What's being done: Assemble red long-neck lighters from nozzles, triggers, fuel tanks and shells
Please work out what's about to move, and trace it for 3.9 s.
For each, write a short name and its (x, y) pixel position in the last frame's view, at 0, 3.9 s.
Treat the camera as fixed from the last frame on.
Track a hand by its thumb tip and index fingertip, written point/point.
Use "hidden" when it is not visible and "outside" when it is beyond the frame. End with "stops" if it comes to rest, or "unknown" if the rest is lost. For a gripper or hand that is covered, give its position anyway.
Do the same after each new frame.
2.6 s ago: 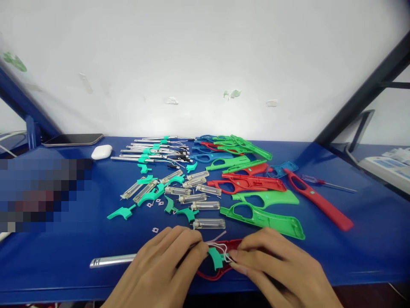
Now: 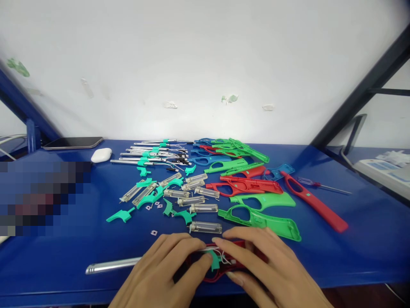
red lighter shell half: (228, 264) (233, 256)
metal nozzle with teal trigger and wires: (130, 263) (154, 257)
left hand: (187, 264)/(213, 259) (143, 206)/(152, 199)
right hand: (234, 269)/(216, 243) (333, 195)/(316, 185)

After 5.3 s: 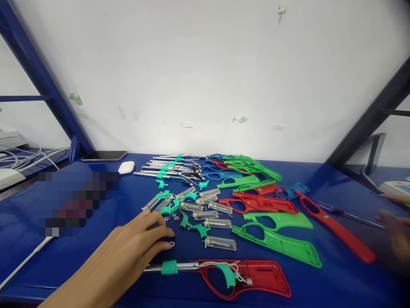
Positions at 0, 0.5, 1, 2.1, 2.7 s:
small square metal clip: (172, 244) (176, 238) (179, 231) hidden hidden
left hand: (168, 230)/(173, 241) (168, 227)/(174, 241) (171, 226)/(179, 232) (160, 211)/(168, 207) (152, 203)/(155, 199)

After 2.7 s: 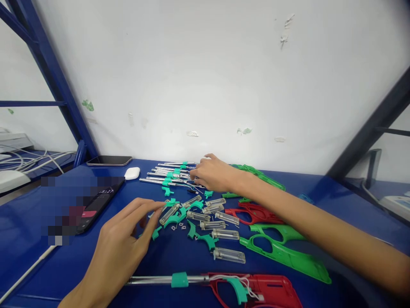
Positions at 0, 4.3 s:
right hand: (197, 188)/(193, 179) (235, 215)/(227, 210)

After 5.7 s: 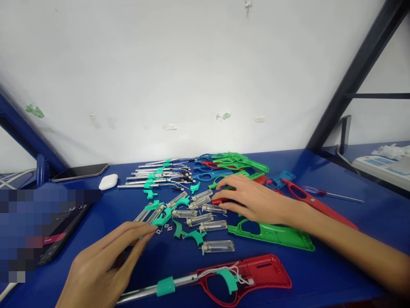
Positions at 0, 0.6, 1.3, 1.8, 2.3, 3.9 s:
clear fuel tank: (215, 209) (212, 207) (198, 239) (197, 241) (197, 239) (197, 245)
small square metal clip: hidden (156, 231) (173, 243) hidden hidden (180, 255)
left hand: (151, 236)/(157, 232) (156, 235)/(161, 229) (162, 247)/(177, 238) (167, 250)/(181, 248) (158, 246)/(168, 237) (162, 255)/(172, 268)
right hand: (221, 208)/(214, 203) (214, 209)/(215, 208) (205, 233)/(195, 232) (204, 238)/(195, 236) (207, 237)/(194, 233) (207, 241)/(192, 238)

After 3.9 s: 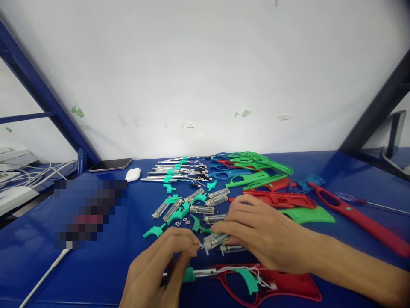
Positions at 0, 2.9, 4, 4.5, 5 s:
metal nozzle with teal trigger and wires: (190, 274) (173, 274) hidden hidden (166, 271)
clear fuel tank: (217, 240) (296, 241) (284, 258) stops
left hand: (184, 244)/(194, 257) (247, 259)/(256, 264) unknown
right hand: (226, 237)/(211, 232) (314, 238)/(320, 272) (292, 246)/(302, 286) (291, 246)/(307, 289) (288, 247)/(303, 290)

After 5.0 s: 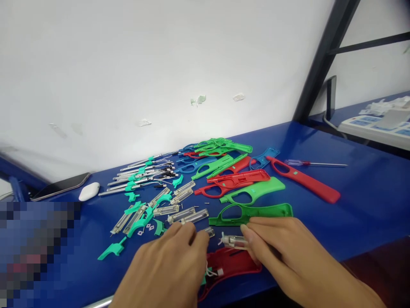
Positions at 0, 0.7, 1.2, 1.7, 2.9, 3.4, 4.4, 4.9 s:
metal nozzle with teal trigger and wires: (106, 302) (201, 278) hidden hidden (134, 288) (135, 287) (132, 292) (116, 296)
clear fuel tank: (237, 242) (236, 241) (236, 243) (235, 249) (229, 258) (230, 259) (227, 260) (232, 250)
left hand: (179, 255)/(205, 248) (200, 248)/(204, 265) unknown
right hand: (240, 228)/(255, 263) (240, 230)/(258, 263) (241, 230)/(256, 263) (238, 236)/(255, 268) (229, 246)/(244, 273) (230, 257)/(235, 270) (234, 261)/(225, 249) (234, 238)/(231, 250)

